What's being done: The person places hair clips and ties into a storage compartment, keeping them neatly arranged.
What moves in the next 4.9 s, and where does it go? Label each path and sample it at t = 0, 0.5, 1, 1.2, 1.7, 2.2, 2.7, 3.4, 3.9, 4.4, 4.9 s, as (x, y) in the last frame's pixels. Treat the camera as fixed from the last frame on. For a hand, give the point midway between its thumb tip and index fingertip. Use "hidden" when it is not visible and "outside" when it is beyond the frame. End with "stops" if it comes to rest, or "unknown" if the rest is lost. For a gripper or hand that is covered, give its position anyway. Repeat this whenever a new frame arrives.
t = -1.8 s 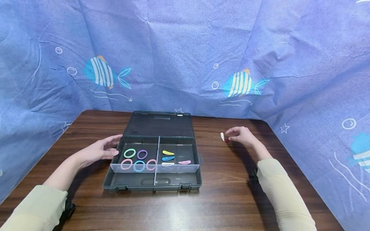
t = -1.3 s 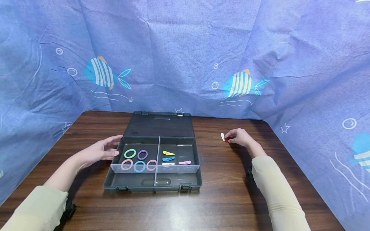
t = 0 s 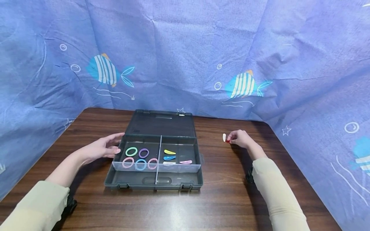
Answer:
red hair clip: (228, 141) (229, 139) (230, 135) (228, 134) (223, 129) (213, 127) (202, 133) (189, 148) (185, 152) (183, 156) (183, 157)
right hand: (231, 143) (232, 141) (232, 137) (231, 135) (224, 131) (214, 128) (204, 134) (188, 149) (185, 153) (183, 156) (182, 157)

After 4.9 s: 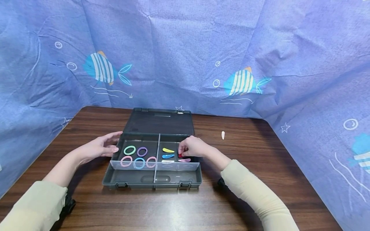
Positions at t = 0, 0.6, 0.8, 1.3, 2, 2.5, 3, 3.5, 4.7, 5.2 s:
right hand: (181, 156) (181, 154) (181, 153) (187, 148) (206, 139) (215, 134) (222, 130) (224, 133) (223, 134) (222, 135)

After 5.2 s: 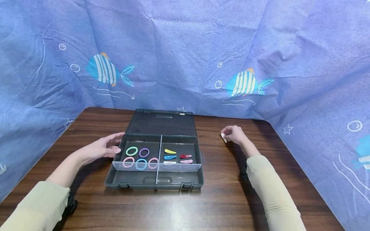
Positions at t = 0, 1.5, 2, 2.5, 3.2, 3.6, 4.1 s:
white hair clip: (224, 137) (214, 133) (205, 135) (194, 143) (186, 147) (185, 151) (184, 152)
right hand: (224, 136) (212, 131) (202, 133) (191, 141) (182, 147) (182, 151) (181, 152)

